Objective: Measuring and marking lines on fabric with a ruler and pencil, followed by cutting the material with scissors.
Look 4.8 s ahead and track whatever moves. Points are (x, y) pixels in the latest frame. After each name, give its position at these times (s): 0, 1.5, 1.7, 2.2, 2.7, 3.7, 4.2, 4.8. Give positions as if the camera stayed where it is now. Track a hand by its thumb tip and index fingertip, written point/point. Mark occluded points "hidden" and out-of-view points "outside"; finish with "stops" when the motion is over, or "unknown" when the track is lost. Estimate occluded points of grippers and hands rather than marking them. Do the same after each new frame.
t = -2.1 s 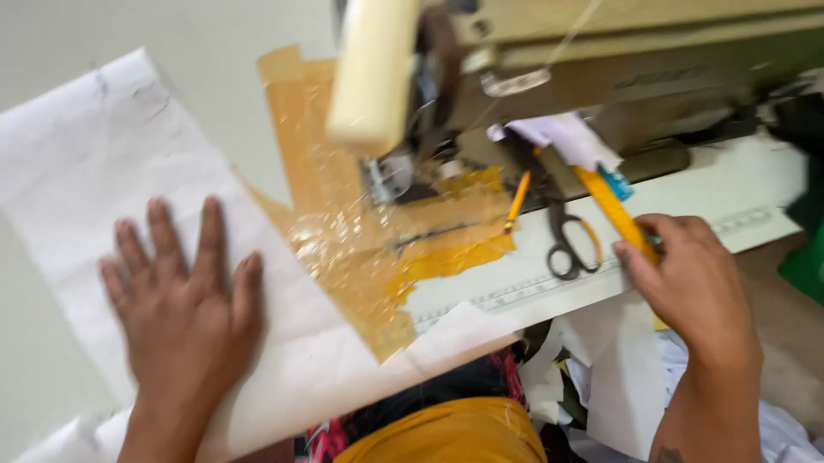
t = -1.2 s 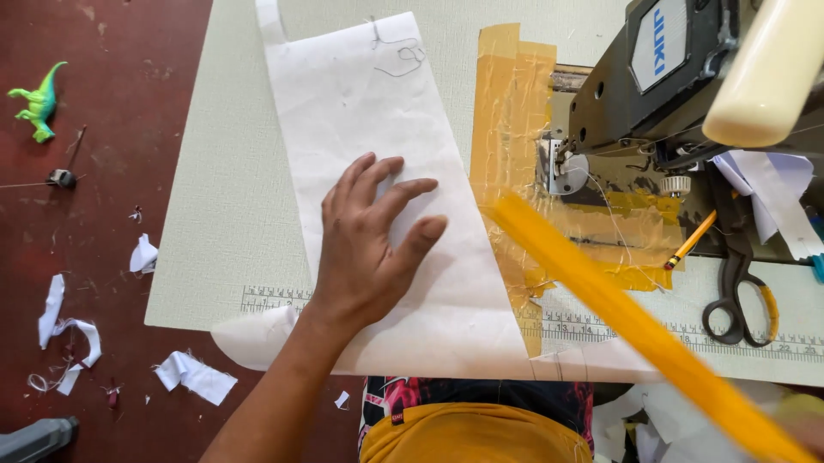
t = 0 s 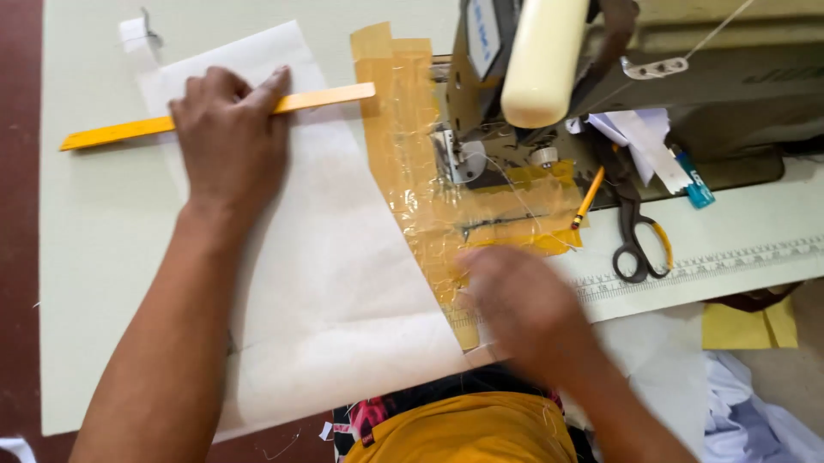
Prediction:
yellow ruler: (221, 116) (176, 127) (168, 126) (152, 107) (153, 109) (154, 104) (156, 99) (194, 200)
yellow pencil: (588, 197) (328, 222) (303, 235) (306, 87) outside (306, 11) (338, 215) (382, 285)
large white fabric piece: (303, 238) (301, 260) stops
left hand: (273, 101)/(280, 65) (238, 85)/(237, 81) (230, 83)/(229, 70) (215, 65)/(221, 58) (216, 67)/(222, 62) (216, 63)/(224, 55) (216, 60)/(221, 51) (270, 162)/(276, 148)
right hand: (471, 292)/(468, 259) (303, 243)/(331, 235) (290, 261)/(309, 250) (303, 97)/(271, 51) outside/(313, 12) (279, 27)/(287, 44) (317, 202)/(302, 197) (372, 279)/(352, 275)

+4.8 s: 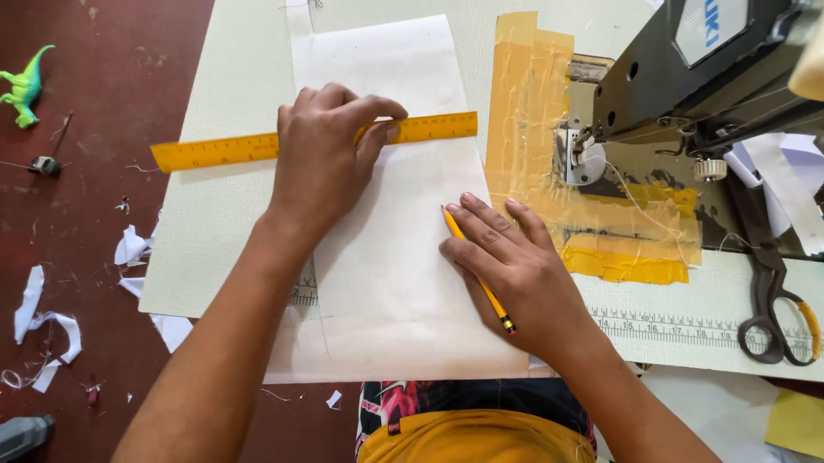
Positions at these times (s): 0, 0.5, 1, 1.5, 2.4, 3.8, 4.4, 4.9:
yellow ruler: (317, 141) (321, 144) (316, 143) (320, 145) (327, 222) (327, 215) (315, 161) (332, 237)
yellow pencil: (478, 269) (534, 237) (523, 131) (530, 188) (488, 347) (527, 239) (514, 359) (511, 343)
large white fabric piece: (399, 238) (399, 238) (399, 238) (399, 238) (399, 238) (399, 238) (376, 196) (389, 191)
left hand: (394, 123)/(403, 111) (389, 126)/(396, 117) (391, 127)/(395, 115) (390, 126)/(397, 115) (399, 204)/(404, 185) (405, 196)/(404, 183) (390, 146)/(391, 130) (402, 223)/(410, 209)
right hand: (464, 261)/(447, 252) (487, 222)/(478, 206) (474, 129)/(476, 134) (475, 170)/(473, 167) (464, 338)/(451, 303) (481, 217)/(478, 213) (484, 334)/(470, 309) (483, 320)/(466, 294)

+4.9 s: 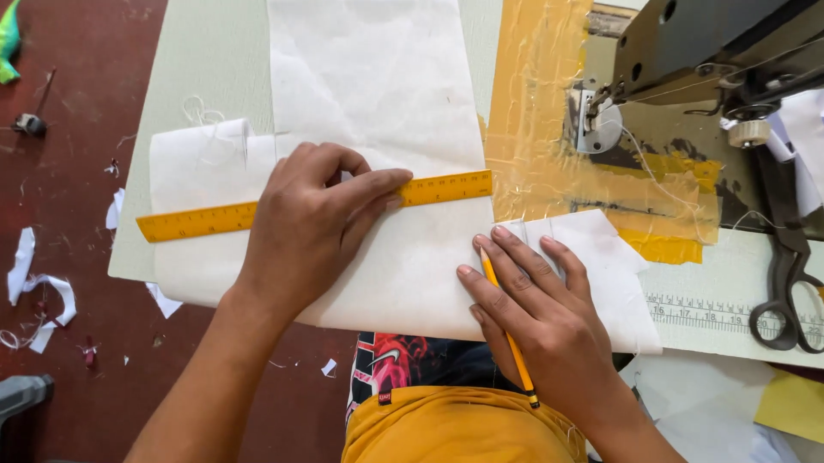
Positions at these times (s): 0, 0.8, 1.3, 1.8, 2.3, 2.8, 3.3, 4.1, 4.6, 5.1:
yellow ruler: (317, 206) (315, 204) (313, 203) (297, 209) (366, 172) (436, 138) (442, 138) (443, 144) (444, 145) (440, 138)
yellow pencil: (507, 324) (529, 265) (514, 263) (513, 320) (519, 317) (522, 322) (535, 306) (517, 291) (518, 291) (480, 92)
left hand: (394, 192)/(403, 177) (396, 187)/(403, 168) (397, 189)/(404, 170) (366, 161)/(373, 150) (370, 156)/(357, 61) (462, 197)/(429, 71) (463, 214)/(434, 68) stops
right hand: (479, 299)/(461, 271) (491, 229)/(494, 219) (475, 228)/(477, 223) (477, 285)/(468, 264) (482, 284)/(475, 268) (482, 286)/(477, 263) (518, 285)/(515, 259) (507, 286)/(508, 262) (505, 284)/(504, 257) (465, 93)/(465, 87)

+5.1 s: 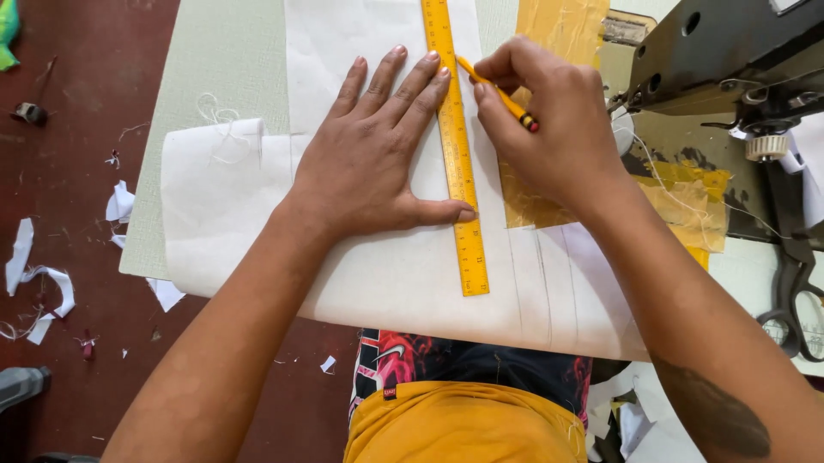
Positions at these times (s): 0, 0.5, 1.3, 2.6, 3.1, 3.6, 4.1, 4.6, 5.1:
yellow ruler: (455, 139) (459, 186) (410, 26) hidden (417, 42) (415, 35) (410, 54) (533, 279) (590, 276)
yellow pencil: (497, 94) (549, 350) (540, 319) (507, 198) (445, 0) outside (728, 424) (721, 432) (716, 436)
large white fabric piece: (395, 161) (394, 185) (384, 179) (384, 179) (384, 179) (384, 179) (390, 171) (377, 158) (237, 182)
left hand: (474, 216)/(446, 73) (486, 262)/(445, 121) (437, 83)/outside unknown
right hand: (482, 94)/(482, 88) (532, 359)/(510, 319) (529, 328)/(517, 277) (496, 206)/(478, 163) outside outside (750, 420)/(688, 445) (615, 394)/(601, 395) (668, 412)/(633, 422)

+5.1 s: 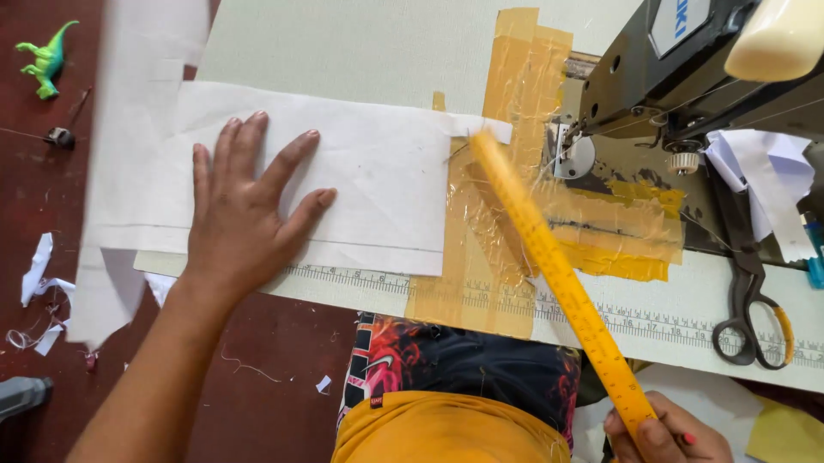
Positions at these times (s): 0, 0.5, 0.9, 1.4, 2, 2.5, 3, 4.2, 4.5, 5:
yellow ruler: (566, 286) (472, 276) (457, 278) (458, 269) (459, 269) (390, 243) (317, 270) (364, 143) (388, 85) (384, 77)
yellow pencil: (685, 440) (517, 408) (510, 411) (552, 283) (588, 350) (511, 288) (543, 232) (518, 306) (536, 335) (550, 359)
large white fabric piece: (238, 186) (254, 209) (262, 210) (262, 210) (262, 210) (262, 210) (278, 215) (328, 214) (352, 217) (365, 214)
left hand: (326, 194)/(314, 136) (412, 240)/(423, 171) (466, 293)/(446, 186) (471, 291)/(446, 183) (472, 290)/(447, 183) (393, 250)/(382, 179) (334, 282)/(359, 208) (381, 139)/(349, 82) (392, 62)/outside (393, 79)/(360, 2)
right hand: (638, 416)/(608, 428) (489, 402)/(473, 423) (472, 416)/(473, 418) (556, 289)/(532, 261) (582, 308)/(573, 359) (502, 285)/(478, 243) (517, 227)/(522, 182) (441, 317)/(443, 278) (466, 340)/(459, 302) (531, 370)/(503, 292)

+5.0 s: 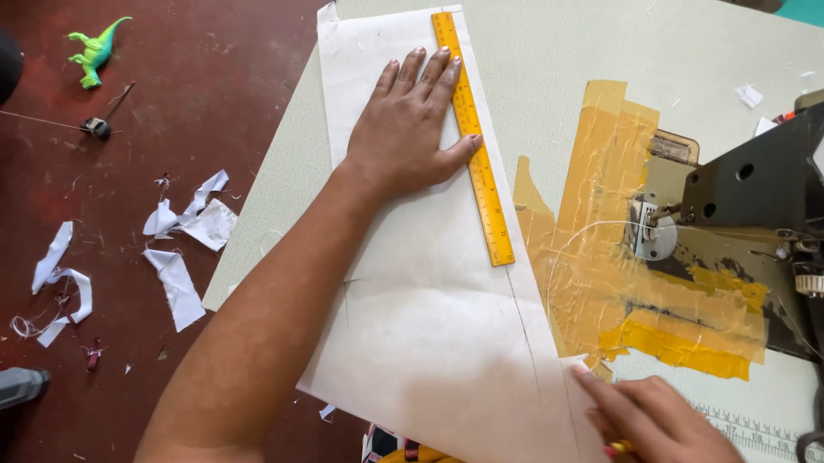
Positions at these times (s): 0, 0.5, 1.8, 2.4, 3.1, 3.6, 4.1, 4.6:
yellow ruler: (471, 134) (472, 132) (478, 153) (490, 320) (526, 406) (541, 402) (542, 390) (545, 390)
yellow pencil: (623, 448) (627, 238) (629, 420) (611, 446) (594, 431) (682, 425) (643, 295) (624, 303)
left hand: (482, 138)/(457, 60) (486, 140)/(461, 58) (495, 150)/(460, 58) (510, 310)/(495, 255) (522, 352)/(526, 274) (544, 370)/(524, 275) (545, 366)/(517, 263) (547, 364)/(517, 264)
right hand: (597, 453)/(573, 366) (651, 235)/(598, 212) (564, 361)/(562, 315) (568, 403)/(560, 385) (555, 386)/(549, 367) (610, 361)/(592, 311) (557, 292)/(561, 294) (544, 306)/(554, 311)

